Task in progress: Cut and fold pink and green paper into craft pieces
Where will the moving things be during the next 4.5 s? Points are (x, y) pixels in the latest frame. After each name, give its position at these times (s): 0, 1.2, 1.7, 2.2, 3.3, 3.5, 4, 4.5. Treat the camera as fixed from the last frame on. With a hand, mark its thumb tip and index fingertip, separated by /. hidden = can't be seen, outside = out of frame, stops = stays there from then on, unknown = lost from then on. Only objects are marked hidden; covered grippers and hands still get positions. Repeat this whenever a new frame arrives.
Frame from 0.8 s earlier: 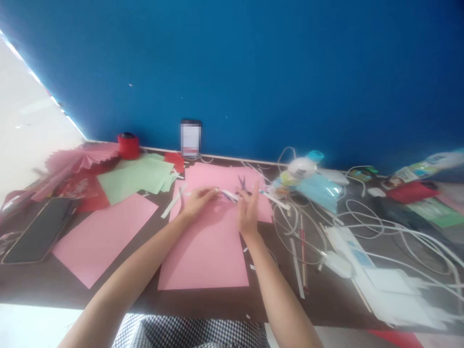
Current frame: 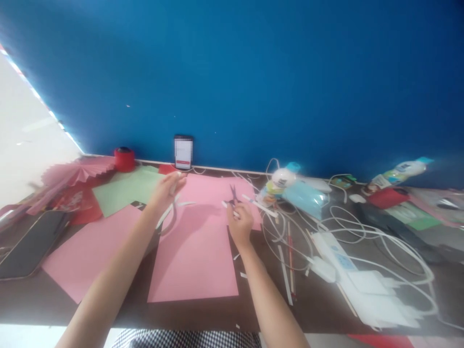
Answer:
long green paper strip: (167, 207) (155, 219) (159, 215) (159, 215) hidden hidden hidden (155, 221)
green paper strip: (168, 218) (168, 218) (168, 218) (168, 218) (182, 196) (195, 199) (199, 186) (198, 185)
short green paper strip: (186, 204) (186, 204) (186, 204) (186, 204) (186, 204) (191, 204) (199, 188) (201, 188)
left hand: (179, 174)/(181, 174) (168, 209)/(168, 214) (163, 198)/(159, 203) (163, 197)/(158, 201) (176, 205)/(178, 206) (184, 206)/(187, 207) (197, 190)/(202, 191) (178, 202)/(170, 203)
right hand: (230, 205)/(231, 215) (235, 205)/(234, 204) stops

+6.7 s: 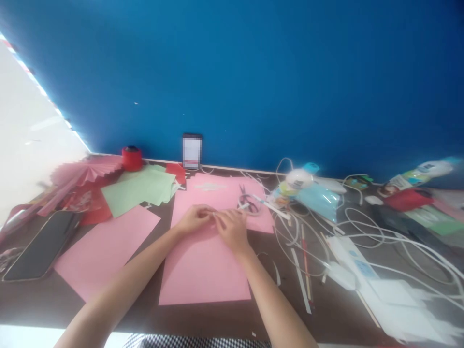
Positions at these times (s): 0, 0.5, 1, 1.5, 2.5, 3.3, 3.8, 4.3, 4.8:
large pink paper sheet: (205, 256) (205, 256) (205, 256) (205, 256) (205, 256) (202, 243) (210, 210) (209, 204) (203, 201)
long green paper strip: (221, 213) (221, 211) (221, 212) (220, 213) (225, 210) (238, 225) (246, 225) (235, 218) (198, 236)
left hand: (216, 218)/(216, 213) (215, 218)/(217, 210) (214, 219)/(216, 210) (215, 218)/(215, 209) (211, 214)/(214, 211) (217, 234)/(221, 222) (224, 214)/(230, 202) (185, 213)/(189, 200) (185, 217)/(191, 206)
right hand: (217, 216)/(214, 217) (218, 217)/(215, 217) (219, 216)/(215, 217) (227, 211)/(225, 213) (316, 216)/(335, 213) (238, 211)/(235, 209) (247, 208)/(245, 206) (227, 212)/(227, 214) (184, 236)/(193, 236)

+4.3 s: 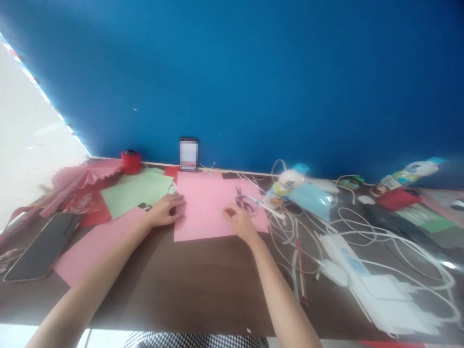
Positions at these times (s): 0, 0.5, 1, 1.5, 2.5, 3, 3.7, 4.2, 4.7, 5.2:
long green paper strip: (231, 217) (194, 235) (192, 235) (192, 236) (195, 235) (194, 234) (192, 234) (194, 238) (194, 235) (192, 235)
left hand: (182, 214)/(186, 201) (182, 218)/(188, 206) (183, 217)/(187, 209) (181, 217)/(188, 209) (174, 236)/(188, 202) unknown
right hand: (223, 211)/(222, 213) (181, 235)/(189, 235) (181, 234)/(187, 238) (178, 236)/(184, 238) (177, 237)/(182, 237) (176, 237)/(181, 236) (178, 238)/(182, 237) (183, 240)/(188, 237) (191, 236)/(198, 239) (188, 236)/(197, 235)

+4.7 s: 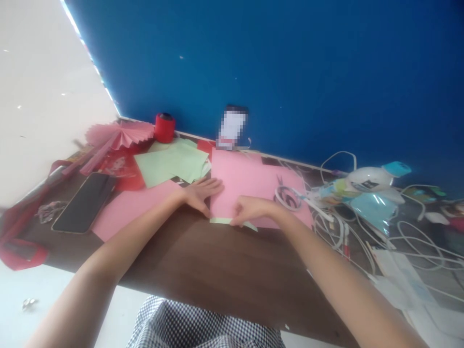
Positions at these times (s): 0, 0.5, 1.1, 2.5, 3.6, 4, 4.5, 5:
right hand: (233, 224)/(239, 227) (230, 224)/(241, 225) (234, 223)/(241, 226) (235, 224)/(240, 228) (235, 224)/(240, 227) (234, 224)/(239, 227) (240, 224)/(245, 226) (243, 224)/(249, 228)

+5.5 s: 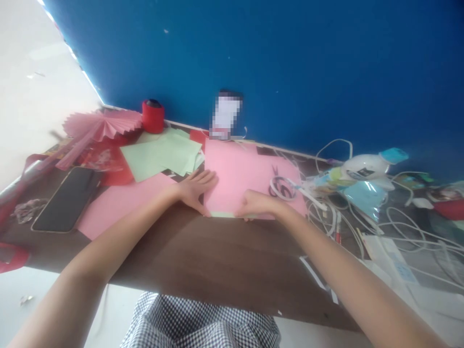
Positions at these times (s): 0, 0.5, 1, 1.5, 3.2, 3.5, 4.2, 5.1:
short green paper strip: hidden hidden hidden hidden (245, 144) (242, 154) (232, 187) (228, 191)
right hand: (237, 216)/(244, 220) (249, 215)/(253, 220) (247, 216)/(253, 220) (255, 217)/(266, 221) (245, 147)/(244, 148) unknown

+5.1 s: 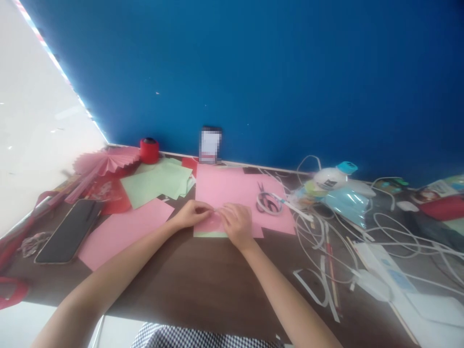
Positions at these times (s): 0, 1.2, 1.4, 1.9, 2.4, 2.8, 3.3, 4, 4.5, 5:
short green paper strip: (216, 210) (216, 210) (213, 207) (216, 209) (218, 211) (245, 235) stops
left hand: (211, 212)/(215, 213) (207, 212)/(211, 212) (207, 208)/(209, 210) (209, 208)/(211, 211) (210, 215)/(215, 213) (216, 227)/(222, 227) (229, 249)/(238, 240) stops
right hand: (221, 213)/(217, 210) (227, 209)/(225, 209) (246, 202)/(243, 202) (253, 206)/(252, 193) (225, 211)/(222, 212) (248, 227)/(250, 230) (250, 234)/(256, 239) (247, 234)/(250, 240) stops

